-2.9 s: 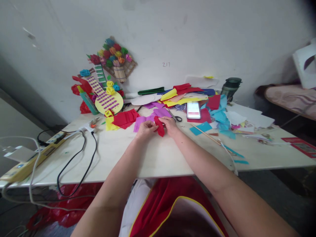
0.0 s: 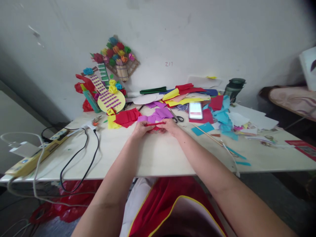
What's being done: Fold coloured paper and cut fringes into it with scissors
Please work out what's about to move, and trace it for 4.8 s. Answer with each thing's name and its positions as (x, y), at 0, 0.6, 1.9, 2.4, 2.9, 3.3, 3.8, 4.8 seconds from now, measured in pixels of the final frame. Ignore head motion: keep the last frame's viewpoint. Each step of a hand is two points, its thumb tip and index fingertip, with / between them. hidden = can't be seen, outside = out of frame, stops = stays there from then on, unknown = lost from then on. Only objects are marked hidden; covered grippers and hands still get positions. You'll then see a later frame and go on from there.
left hand: (156, 126)/(153, 126) (153, 126)/(153, 124) (148, 124)/(152, 123) (150, 126)/(152, 123) (156, 126)/(153, 129) (157, 128)/(151, 133) (157, 126)/(149, 131) (153, 118)/(151, 125)

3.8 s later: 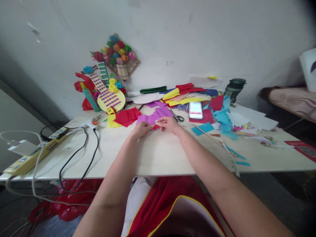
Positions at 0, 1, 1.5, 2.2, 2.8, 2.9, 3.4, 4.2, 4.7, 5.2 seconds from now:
small red paper piece: (156, 128) (152, 122) (152, 122) (154, 122) (153, 123) (153, 123) (153, 124) (153, 122) (153, 121) (152, 123)
left hand: (157, 126)/(149, 130) (153, 118)/(151, 124) (152, 118)/(148, 125) (153, 118)/(149, 124) (153, 119)/(147, 125) (153, 119)/(147, 124) (152, 118)/(148, 124) (154, 118)/(150, 123) (153, 118)/(151, 123) (154, 121)/(150, 124)

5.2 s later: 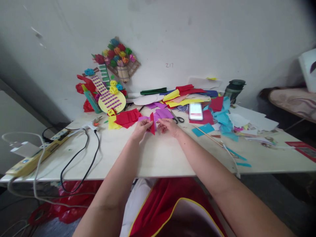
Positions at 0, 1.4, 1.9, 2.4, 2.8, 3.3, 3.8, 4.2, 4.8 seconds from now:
small red paper piece: (152, 124) (147, 118) (130, 127) hidden hidden hidden hidden hidden hidden
long purple paper strip: (157, 117) (157, 117) (157, 117) (157, 117) (154, 118) (154, 115) (151, 120) (152, 120) (151, 117)
left hand: (154, 122)/(151, 125) (146, 119)/(144, 124) (130, 126)/(121, 127) (139, 126)/(137, 126) (139, 124)/(139, 125) (134, 118)/(131, 121) (133, 118)/(129, 121) (137, 114)/(136, 117) (136, 113)/(135, 115)
right hand: (157, 120)/(158, 125) (165, 114)/(167, 119) (164, 116)/(165, 121) (165, 121)/(162, 120) (161, 122)/(163, 117) (170, 111)/(168, 111) (168, 120)/(167, 117) (159, 115)/(156, 117) (155, 128)/(156, 124)

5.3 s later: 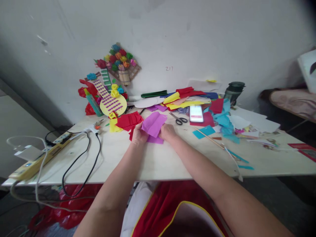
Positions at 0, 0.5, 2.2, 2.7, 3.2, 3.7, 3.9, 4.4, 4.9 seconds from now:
long purple paper strip: (154, 126) (158, 124) (162, 125) (158, 122) (163, 122) (163, 122) (167, 121) (167, 119) (163, 118)
left hand: (144, 122)/(144, 122) (143, 119)/(143, 118) (142, 123)/(141, 122) (144, 119)/(143, 118) (155, 123)/(153, 123) (169, 133)/(164, 127) (169, 132)/(168, 124) (167, 131)/(161, 123) (166, 133)/(164, 125)
right hand: (158, 131)/(159, 129) (177, 117)/(174, 117) unknown

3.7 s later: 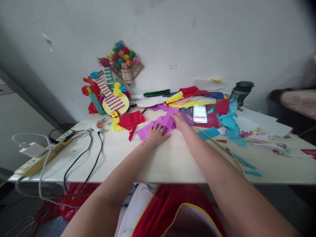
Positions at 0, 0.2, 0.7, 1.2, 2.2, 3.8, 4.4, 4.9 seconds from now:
long purple paper strip: (165, 122) (169, 122) (170, 120) (167, 120) (164, 124) (161, 126) stops
left hand: (171, 134)/(166, 127) (172, 133)/(170, 125) (169, 132)/(164, 123) (168, 133)/(166, 125) (150, 131)/(142, 133) (146, 123)/(144, 127) (145, 125)/(144, 127) (147, 126)/(144, 127)
right hand: (170, 114)/(170, 113) (178, 113)/(179, 112) (174, 107)/(175, 107) (167, 113)/(167, 113) (166, 111)/(167, 112) (156, 124)/(157, 122) (156, 123)/(158, 122) (156, 126)/(157, 117)

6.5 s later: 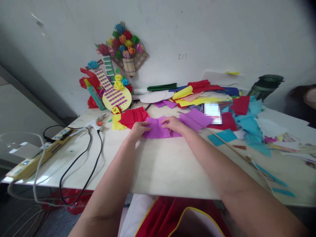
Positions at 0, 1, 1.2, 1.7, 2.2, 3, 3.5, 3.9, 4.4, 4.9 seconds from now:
long purple paper strip: (168, 129) (173, 128) (178, 123) (178, 125) (178, 124) (181, 124) stops
right hand: (162, 127)/(160, 125) (166, 120)/(166, 120) (157, 121)/(158, 117) (150, 133)/(153, 122) (151, 133)/(155, 120) (153, 133)/(155, 120) (153, 134)/(156, 119) (154, 134)/(155, 119) (158, 132)/(158, 116) (161, 129)/(160, 117)

